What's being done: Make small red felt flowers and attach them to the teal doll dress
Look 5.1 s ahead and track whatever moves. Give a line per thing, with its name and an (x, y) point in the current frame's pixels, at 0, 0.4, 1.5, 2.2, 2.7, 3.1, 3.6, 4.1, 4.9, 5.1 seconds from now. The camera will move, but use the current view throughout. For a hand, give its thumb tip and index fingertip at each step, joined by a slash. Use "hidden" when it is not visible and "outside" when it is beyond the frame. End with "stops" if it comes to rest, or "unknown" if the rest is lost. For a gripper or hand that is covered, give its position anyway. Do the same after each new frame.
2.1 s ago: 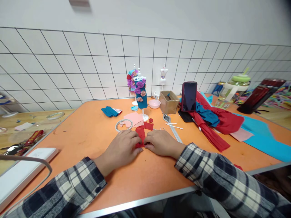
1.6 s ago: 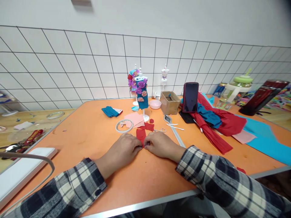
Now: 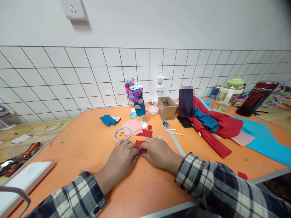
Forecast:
red felt piece: (141, 146) (138, 146) (139, 147) (141, 150) (142, 152) (139, 152) (141, 152) (143, 151) (138, 141) (136, 138)
left hand: (140, 154)/(141, 157) (140, 153)/(140, 157) (141, 153)/(141, 156) (140, 152)/(141, 156) (140, 152)/(141, 155) (141, 154)/(143, 149) (140, 153)/(142, 156) (137, 151)/(140, 154) (135, 142)/(135, 144) (134, 141)/(135, 143)
right hand: (143, 154)/(142, 151) (144, 153)/(143, 155) (144, 153)/(144, 152) (144, 151)/(144, 153) (144, 152)/(144, 151) (144, 152)/(144, 152) (143, 152)/(144, 153) (146, 146)/(144, 145) (159, 139)/(159, 140) (157, 132)/(156, 133)

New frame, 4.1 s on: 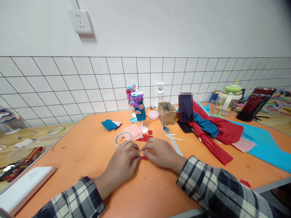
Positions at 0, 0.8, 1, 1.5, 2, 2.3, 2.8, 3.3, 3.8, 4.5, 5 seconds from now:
red felt piece: (143, 157) (138, 146) (137, 144) (139, 145) (142, 148) (142, 150) (146, 154) (145, 153) (140, 147) (148, 167) (142, 151)
thin white twist tie: hidden hidden (155, 143) (153, 149) (149, 157) (147, 163) (147, 164) (147, 162) (146, 162) (145, 162) (139, 155)
left hand: (138, 157)/(140, 160) (136, 148)/(136, 149) (135, 147)/(136, 149) (137, 148)/(137, 149) (138, 151)/(139, 153) (139, 152)/(140, 155) (140, 156)/(143, 157) (142, 155)/(143, 159) (138, 149)/(139, 152) (141, 166)/(143, 170) (138, 154)/(137, 159)
right hand: (146, 151)/(144, 151) (159, 144)/(159, 146) (157, 138)/(156, 139) (141, 157)/(142, 156) (141, 165)/(146, 156) (140, 163)/(149, 150) (139, 161)/(147, 148) (140, 160)/(146, 149) (140, 155)/(142, 150) (146, 159)/(146, 159) (145, 158)/(146, 161)

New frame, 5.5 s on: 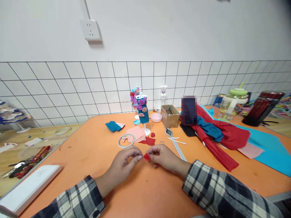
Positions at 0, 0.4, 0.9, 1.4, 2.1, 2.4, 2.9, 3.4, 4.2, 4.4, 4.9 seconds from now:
red felt piece: (146, 157) (150, 172) (148, 159) (148, 159) (149, 161) (148, 159) (148, 159) (144, 156) (148, 152) (145, 156) (145, 158)
thin white twist tie: (145, 162) (147, 167) hidden hidden hidden hidden hidden hidden (146, 156) (146, 158) (144, 159)
left hand: (141, 156)/(142, 161) (143, 168)/(147, 173) (140, 159)/(143, 161) (140, 160)/(144, 161) (142, 161)/(145, 162) (142, 160)/(144, 162) (142, 159)/(144, 161) (144, 155)/(144, 159) (145, 154)/(146, 158) (146, 158)/(146, 161) (145, 160)/(147, 162)
right hand: (144, 159)/(145, 160) (147, 166)/(147, 165) (150, 149)/(148, 147) (148, 151)/(145, 149) (149, 155)/(147, 153) (148, 156)/(147, 156) (149, 154)/(145, 151) (148, 156)/(145, 157) (145, 156)/(146, 156) (146, 157)/(147, 157) (143, 161)/(143, 158)

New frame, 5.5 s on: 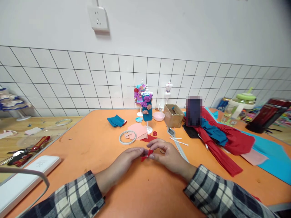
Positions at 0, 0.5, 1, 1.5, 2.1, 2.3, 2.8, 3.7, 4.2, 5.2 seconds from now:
red felt piece: (147, 154) (149, 154) (147, 155) (147, 156) (144, 150) (144, 150) (138, 149) (140, 151) (145, 150) (146, 153)
small metal scissors: (163, 142) (163, 142) (163, 142) (163, 144) (162, 146) (161, 150) (159, 154) (153, 150) (150, 163) (153, 162)
left hand: (144, 151)/(148, 158) (149, 155)/(145, 164) (145, 154)/(148, 153) (144, 156)/(147, 158) (142, 151)/(143, 154) (141, 152)/(142, 156) (140, 146)/(138, 150) (144, 150)/(141, 153) (144, 152)/(143, 154) (144, 154)/(144, 156)
right hand: (148, 157)/(149, 155) (148, 159)/(147, 148) (148, 155)/(148, 155) (150, 151)/(148, 148) (165, 150)/(164, 148) (170, 152)/(167, 153) (169, 156)/(165, 156) (153, 158)/(151, 154) (147, 178)/(150, 163) (150, 173)/(148, 163)

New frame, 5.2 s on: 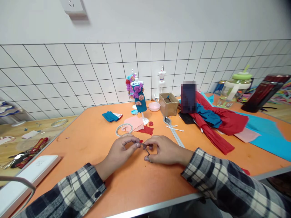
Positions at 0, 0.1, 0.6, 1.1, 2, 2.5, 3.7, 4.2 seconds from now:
red felt piece: (141, 142) (141, 141) (140, 142) (140, 144) (138, 140) (137, 138) (143, 144) (144, 145)
small metal scissors: (146, 150) (146, 149) (147, 148) (146, 150) (150, 140) (154, 141) hidden hidden
left hand: (139, 143)/(140, 145) (139, 143)/(139, 145) (139, 144)/(139, 148) (140, 145)/(140, 147) (140, 143)/(140, 147) (136, 136)/(139, 140) (139, 141)/(139, 132) (141, 144)/(140, 146)
right hand: (146, 160)/(144, 151) (146, 159)/(143, 151) (148, 158)/(147, 155) (146, 160)/(147, 154) (151, 149)/(150, 144) (155, 151)/(156, 143) (146, 146)/(146, 147) (145, 147)/(143, 144)

